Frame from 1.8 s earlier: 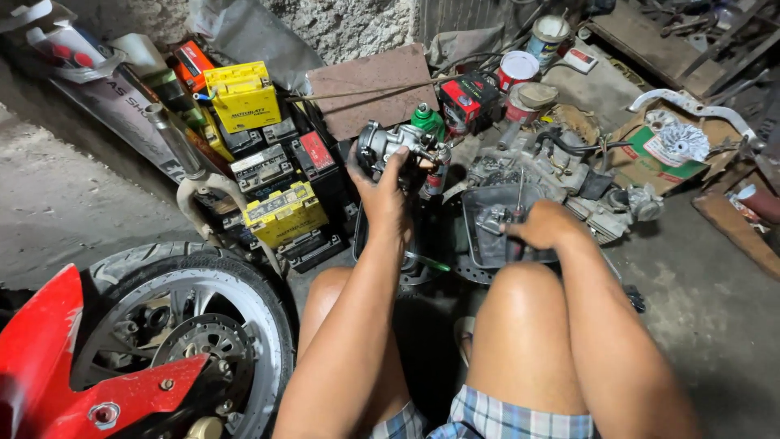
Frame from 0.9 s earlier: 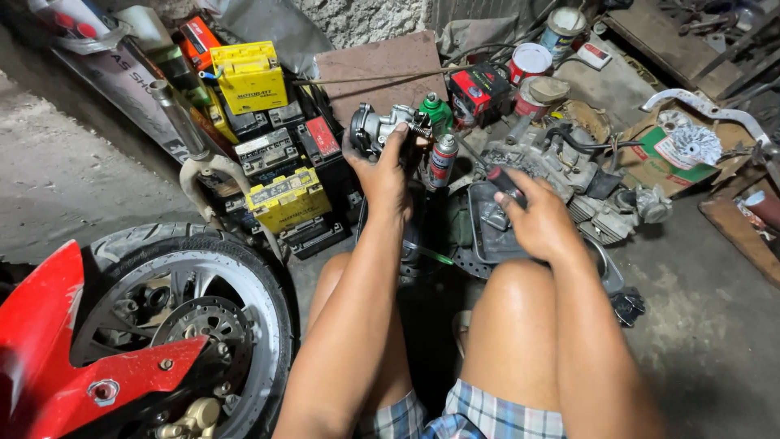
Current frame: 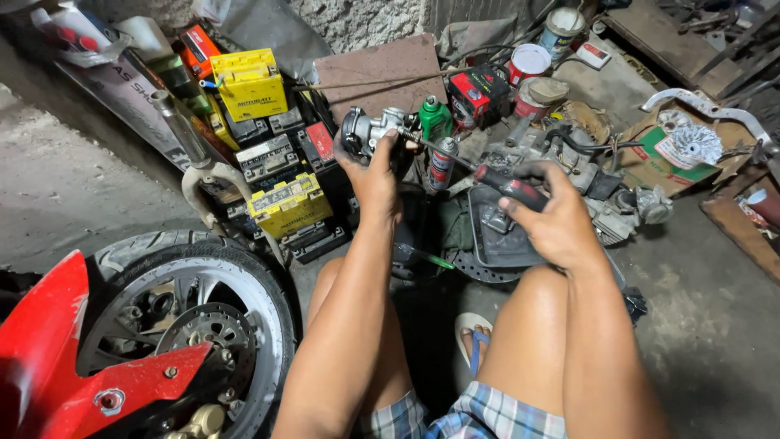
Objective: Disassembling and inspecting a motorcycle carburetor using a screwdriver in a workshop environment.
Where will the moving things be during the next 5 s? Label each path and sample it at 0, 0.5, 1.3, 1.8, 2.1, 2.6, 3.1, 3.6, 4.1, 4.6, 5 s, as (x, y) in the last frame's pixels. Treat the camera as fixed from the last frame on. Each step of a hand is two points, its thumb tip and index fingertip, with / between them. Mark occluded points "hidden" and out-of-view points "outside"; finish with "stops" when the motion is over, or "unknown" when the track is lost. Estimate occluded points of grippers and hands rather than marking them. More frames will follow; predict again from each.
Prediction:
silver motorcycle carburetor: (378, 132) (370, 125) (366, 125) (368, 124) (370, 127) (357, 130) (361, 132) (361, 133) (367, 142) stops
left hand: (387, 130)/(339, 129) (381, 127)/(330, 126) (375, 124)/(328, 121) (376, 125)/(329, 125) (379, 133)/(329, 130) (371, 131)/(319, 131) (378, 131)/(323, 133) (372, 133)/(323, 134) (373, 138)/(325, 144) stops
right hand: (500, 207)/(512, 173) (519, 181)/(525, 175) (519, 167)/(511, 183) (537, 150)/(522, 182) (540, 150)/(527, 178) (526, 158)/(510, 181) (528, 165)/(521, 177) (527, 162)/(519, 172) (518, 159)/(518, 168) (508, 168)/(512, 173) (510, 166)/(516, 173)

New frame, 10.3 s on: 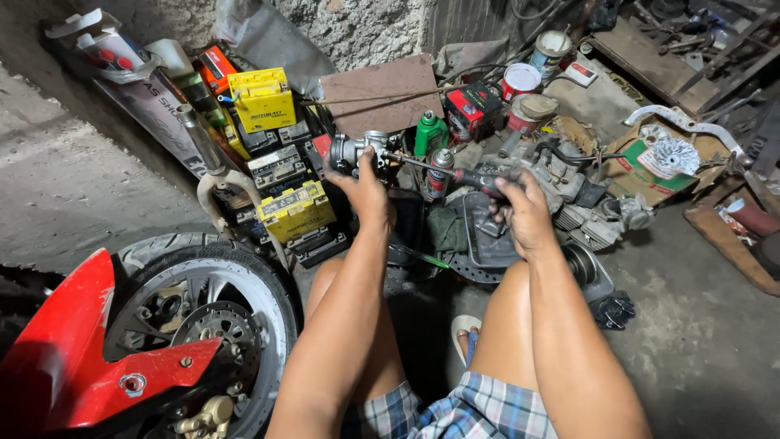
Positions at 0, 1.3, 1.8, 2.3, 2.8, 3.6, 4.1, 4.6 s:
right hand: (501, 175)/(501, 177) (502, 175)/(495, 192) (510, 171)/(500, 185) (509, 175)/(504, 182) (504, 177)/(504, 177) (504, 173)/(493, 190) (503, 178)/(495, 192) (502, 183)/(500, 192)

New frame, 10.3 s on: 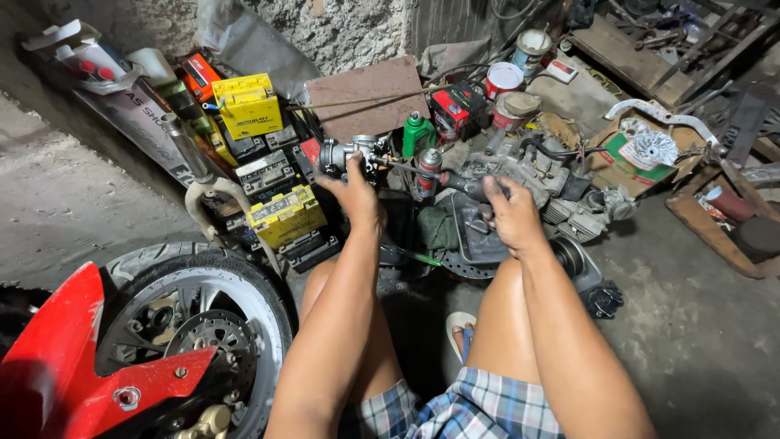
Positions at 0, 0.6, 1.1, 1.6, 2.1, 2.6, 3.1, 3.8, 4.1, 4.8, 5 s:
right hand: (489, 180)/(482, 187) (489, 173)/(484, 185) (479, 182)/(482, 175) (481, 182)/(483, 185) (482, 181)/(480, 189) (481, 178)/(479, 189) (481, 178)/(477, 191) (471, 187)/(473, 180) (479, 179)/(474, 189) (477, 187)/(476, 194) (482, 179)/(474, 194)

